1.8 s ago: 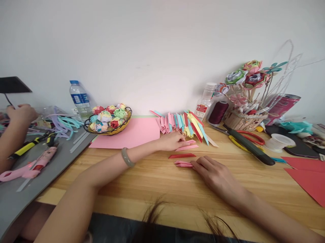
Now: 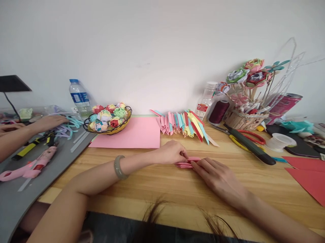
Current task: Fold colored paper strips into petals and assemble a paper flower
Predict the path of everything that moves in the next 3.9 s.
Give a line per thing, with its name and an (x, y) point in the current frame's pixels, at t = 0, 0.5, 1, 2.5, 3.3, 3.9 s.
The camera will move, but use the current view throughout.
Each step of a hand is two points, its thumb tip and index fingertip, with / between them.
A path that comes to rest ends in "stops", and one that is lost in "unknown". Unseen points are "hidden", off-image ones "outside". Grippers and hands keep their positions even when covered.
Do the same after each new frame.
folded pink paper strip: (190, 160) (189, 162) (187, 163) (186, 156) (185, 160) (184, 164)
folded red paper strip: (192, 159) (189, 161) (188, 162) (187, 156) (185, 158) (185, 159)
left hand: (185, 159)/(188, 163) (190, 171)/(190, 162) (192, 166)/(192, 159) (186, 159)/(190, 151) (184, 149)/(184, 147) (191, 159)/(179, 169)
right hand: (200, 171)/(190, 163) (199, 172)/(195, 171) (197, 168)/(188, 159) (197, 163)/(189, 157) (204, 169)/(190, 160) (200, 169)/(186, 159)

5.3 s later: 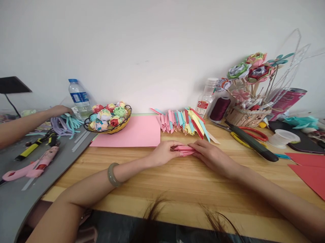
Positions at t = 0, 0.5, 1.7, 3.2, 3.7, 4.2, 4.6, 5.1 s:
folded pink paper strip: (185, 148) (182, 151) (178, 150) stops
folded red paper strip: (178, 148) (185, 145) (181, 136) (171, 128) stops
folded pink paper strip: (186, 153) (182, 156) (182, 156) (177, 161) (175, 164) (179, 155) (175, 158) (177, 154)
left hand: (183, 154)/(188, 146) (181, 144)/(187, 140) (191, 139)/(189, 141) (174, 125)/(175, 125) (173, 125)/(174, 128) (175, 129)/(176, 131) stops
right hand: (194, 153)/(188, 151) (190, 151)/(184, 142) (188, 140)/(189, 151) (186, 159)/(186, 162) (186, 164)/(179, 166) (189, 155)/(186, 157) (186, 163)/(184, 166) (187, 157)/(185, 159)

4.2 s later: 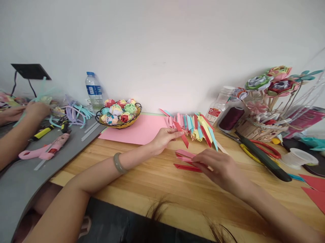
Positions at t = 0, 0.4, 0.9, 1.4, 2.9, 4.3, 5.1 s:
folded red paper strip: (181, 134) (180, 134) (180, 133) (180, 133) (191, 145) (193, 151) (192, 154)
folded pink paper strip: (187, 160) (181, 162) (184, 158) (183, 158) (195, 147) (194, 152) (193, 156)
left hand: (186, 133)/(186, 135) (184, 133)/(185, 134) (184, 133)/(184, 134) (184, 132)/(184, 134) (195, 144)/(197, 146) (198, 147)/(201, 150) (200, 152)/(200, 152)
right hand: (197, 162)/(193, 162) (192, 169)/(190, 171) (193, 162)/(191, 165) (193, 161)/(191, 163) (197, 152)/(195, 147) (190, 174)/(195, 133) (189, 175)/(194, 136)

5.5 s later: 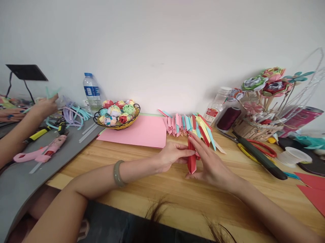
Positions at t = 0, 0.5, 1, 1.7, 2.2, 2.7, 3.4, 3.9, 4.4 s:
folded pink paper strip: (183, 152) (183, 152) (183, 152) (183, 152) (183, 152) (183, 152) (187, 151) (193, 141) (191, 143)
folded red paper strip: (192, 155) (191, 155) (191, 154) (191, 157) (190, 160) (172, 137) (171, 135) (178, 136) (175, 135)
folded pink paper strip: (193, 157) (192, 159) (191, 157) (191, 159) (190, 164) (171, 137) (169, 135) (176, 135) (173, 135)
left hand: (200, 152)/(199, 152) (202, 156)/(199, 154) (201, 158)/(200, 155) (203, 159)/(198, 159) (201, 158)/(196, 161) (175, 139)/(177, 139) (178, 139)/(173, 142) (193, 147)/(187, 143) (187, 142)/(177, 144)
right hand: (186, 175)/(191, 137) (187, 177)/(191, 138) (186, 173)/(196, 135) (188, 172)/(191, 138) (188, 169)/(187, 140) (196, 149)/(192, 143) (194, 151)/(193, 154) (197, 146)/(196, 147) (195, 151)/(195, 149)

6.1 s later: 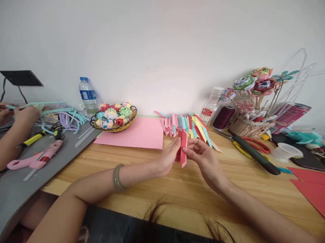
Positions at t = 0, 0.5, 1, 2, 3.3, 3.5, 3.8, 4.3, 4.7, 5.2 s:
folded pink paper strip: (184, 147) (185, 145) (186, 143) (182, 153) (185, 140) (184, 141) (184, 142) (187, 151) (189, 156) (188, 154)
folded red paper strip: (180, 145) (181, 142) (184, 142) (183, 150) (182, 140) (183, 141) (182, 142) (186, 151) (189, 156) (188, 156)
left hand: (181, 135)/(186, 144) (184, 142)/(184, 132) (195, 154)/(192, 137) (207, 178)/(208, 157) (188, 143)/(188, 136) (188, 144)/(188, 137) (189, 147)/(185, 135) (186, 157)/(195, 146) (181, 161)/(187, 153) (186, 157)/(190, 154)
right hand: (185, 147)/(187, 144) (184, 148)/(186, 148) (184, 151)/(188, 141) (185, 158)/(183, 136) (185, 148)/(181, 145) (184, 147)/(180, 141) (182, 149)/(174, 146) (196, 156)/(189, 154) (194, 159)/(186, 151) (195, 159)/(187, 152)

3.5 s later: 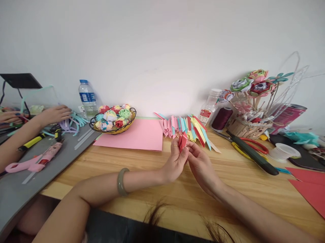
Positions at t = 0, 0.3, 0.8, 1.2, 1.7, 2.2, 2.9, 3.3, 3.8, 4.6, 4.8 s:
folded pink paper strip: (183, 142) (183, 143) (186, 152) (188, 157) (187, 155) (187, 154) (184, 153) stops
folded red paper strip: (182, 142) (181, 143) (186, 152) (188, 158) (187, 157) (187, 156) (184, 155) stops
left hand: (187, 146)/(187, 139) (188, 148)/(184, 136) (185, 159)/(194, 147) (180, 162)/(187, 154) (185, 159)/(189, 156) (181, 157)/(188, 155) (179, 153)/(183, 147) (178, 154)/(175, 145) (183, 157)/(175, 144) (182, 156)/(187, 152) (183, 155)/(187, 150)
right hand: (183, 149)/(179, 142) (181, 150)/(173, 147) (195, 157)/(188, 155) (193, 160)/(185, 153) (194, 160)/(186, 153) (200, 158)/(190, 152) (199, 158)/(186, 150) (199, 158)/(188, 152) (195, 159)/(188, 146) (194, 157)/(185, 147) (193, 158)/(185, 148)

